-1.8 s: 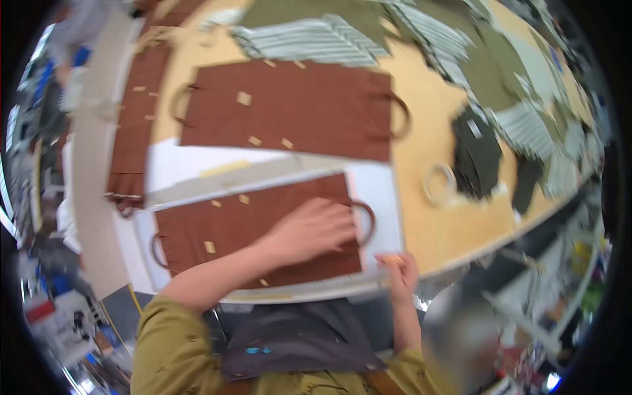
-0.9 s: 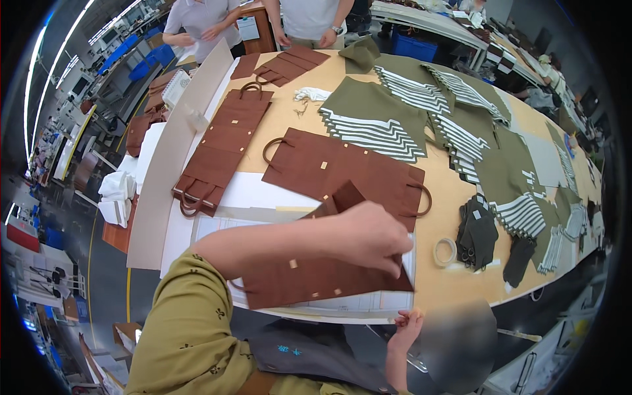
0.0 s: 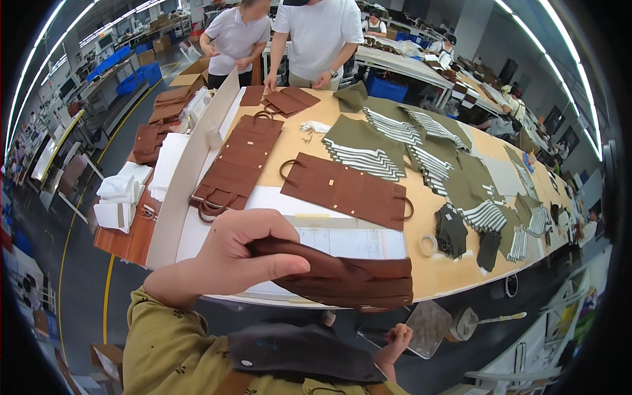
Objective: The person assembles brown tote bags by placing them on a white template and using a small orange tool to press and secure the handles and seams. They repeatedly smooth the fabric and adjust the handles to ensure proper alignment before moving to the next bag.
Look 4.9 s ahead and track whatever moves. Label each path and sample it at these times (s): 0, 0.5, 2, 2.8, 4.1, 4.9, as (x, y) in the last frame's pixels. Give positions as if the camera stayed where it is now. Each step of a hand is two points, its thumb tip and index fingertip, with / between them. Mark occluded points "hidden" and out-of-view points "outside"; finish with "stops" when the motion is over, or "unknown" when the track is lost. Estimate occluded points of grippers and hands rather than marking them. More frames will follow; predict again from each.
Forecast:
brown tote bag panel with handles: (336, 278) (334, 268) (320, 269) stops
small flat orange chalk tool: (403, 330) (408, 273) (378, 253) hidden (403, 248) (403, 248)
left hand: (303, 267)/(293, 253) (214, 166)/(225, 176) (351, 284)/(350, 259) (347, 281)/(345, 254) (319, 272)/(318, 248) (320, 271)/(319, 248)
right hand: (405, 325)/(399, 327) (407, 273)/(405, 273) (376, 258)/(374, 259) unknown

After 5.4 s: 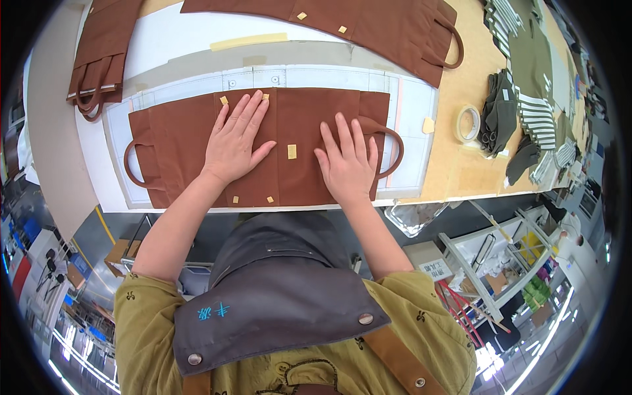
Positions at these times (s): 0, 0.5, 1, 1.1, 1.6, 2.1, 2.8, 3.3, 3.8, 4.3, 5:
brown tote bag panel with handles: (262, 148) (261, 149) (261, 149) (260, 150) (265, 148) (265, 148) (248, 146) (246, 148) (253, 143) (250, 126) (255, 133)
small flat orange chalk tool: (429, 125) (429, 125) (429, 125) (429, 125) (429, 125) (431, 123) (289, 103) (285, 87) (313, 81) (324, 59) (333, 59)
right hand: (320, 151)/(326, 126) (309, 178)/(319, 139) unknown

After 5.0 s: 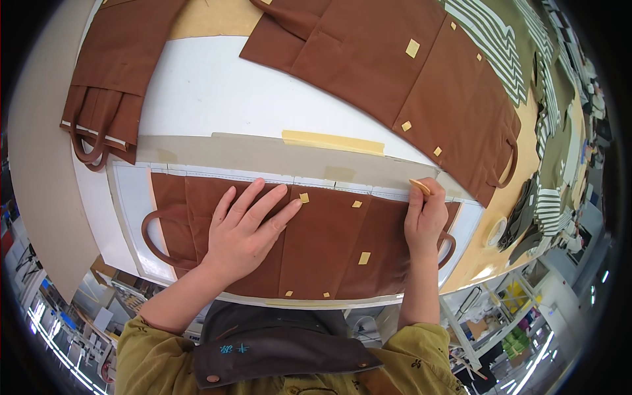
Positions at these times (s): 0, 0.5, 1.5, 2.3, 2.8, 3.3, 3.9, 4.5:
small flat orange chalk tool: (421, 187) (419, 184) (418, 183) (365, 221) (359, 203) (347, 189) (346, 191) (362, 197)
right hand: (411, 187)/(417, 185) (411, 186)/(416, 181) (403, 184)/(413, 182) (362, 217)/(369, 216) (346, 206)/(356, 196) (338, 196)/(353, 184) (337, 197)/(354, 185) (353, 205)/(375, 189)

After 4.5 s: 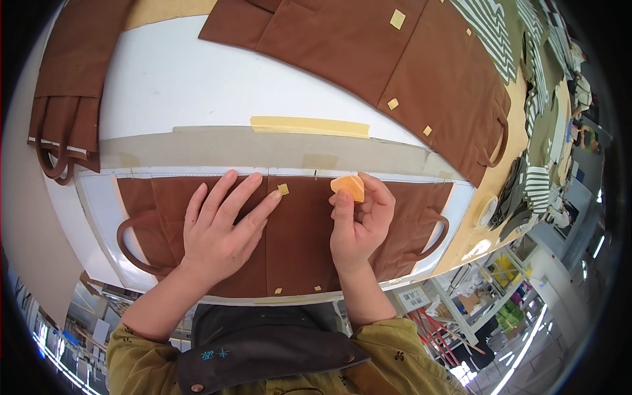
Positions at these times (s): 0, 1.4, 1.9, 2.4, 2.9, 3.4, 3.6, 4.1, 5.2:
brown tote bag panel with handles: (296, 237) (296, 237) (293, 243) (171, 350) (110, 16) hidden hidden (65, 143) (78, 115)
small flat orange chalk tool: (348, 188) (322, 210) (401, 256) (416, 249) (349, 244) (311, 214) (322, 203) (355, 200) (196, 7)
right hand: (338, 194)/(361, 175) (319, 212)/(336, 199) (400, 257)/(402, 247) (412, 255)/(414, 243) (342, 246)/(347, 238) (298, 222)/(307, 215) (309, 209)/(320, 199) (349, 205)/(355, 196) (193, 6)/(192, 7)

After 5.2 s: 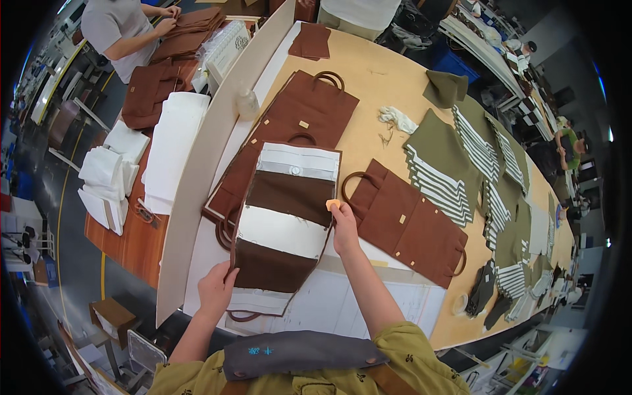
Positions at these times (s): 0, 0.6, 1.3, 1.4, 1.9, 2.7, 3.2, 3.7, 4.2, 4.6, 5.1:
brown tote bag panel with handles: (281, 229) (290, 142) (289, 161) (289, 157) (284, 151) stops
brown tote bag panel with handles: (413, 225) (413, 225) (413, 225) (413, 225) (413, 225) (410, 231) (423, 235) (429, 285) (367, 334) (360, 317) (354, 311)
small flat orange chalk tool: (333, 204) (365, 114) (339, 142) (338, 138) (356, 218) (458, 266) (465, 260) (488, 288) (444, 327) (435, 313) (430, 311)
left hand: (235, 269)/(232, 263) (222, 154)/(223, 142) (235, 178)/(236, 167) (231, 171)/(231, 160) (264, 196)/(267, 184) (327, 179)/(322, 175) (355, 176)/(355, 177) (292, 248)/(301, 245) (255, 317)/(262, 313) (250, 300)/(256, 294) (240, 295)/(243, 290)
right hand: (333, 204)/(330, 203) (366, 115)/(362, 115) (339, 142)/(335, 142) (338, 138)/(334, 138) (358, 218)/(356, 217) (458, 263)/(455, 264) (466, 257)/(464, 257) (488, 290)/(488, 288) (446, 326)/(445, 325) (437, 313)/(436, 313) (429, 312)/(428, 312)

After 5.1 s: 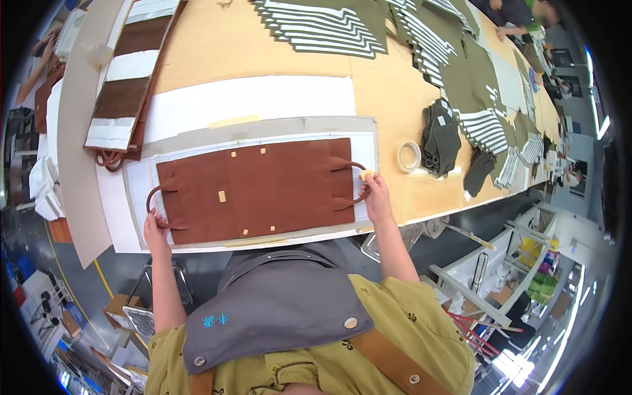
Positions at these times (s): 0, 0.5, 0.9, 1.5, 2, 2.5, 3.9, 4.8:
brown tote bag panel with handles: (253, 192) (243, 190) (243, 190) (254, 180) (269, 170) stops
small flat orange chalk tool: (367, 175) (351, 177) (354, 180) (355, 186) (353, 187) (354, 186) (339, 142) (335, 142)
left hand: (148, 215)/(153, 209) (133, 209)/(137, 205) (134, 213)/(139, 207) (276, 183)/(286, 161) (319, 183)/(329, 156) unknown
right hand: (366, 176)/(365, 176) (352, 178)/(351, 179) (355, 180)/(352, 180) (356, 186)/(354, 186) (353, 188)/(353, 185) (354, 187)/(354, 185) (336, 145)/(341, 136) (332, 145)/(337, 134)

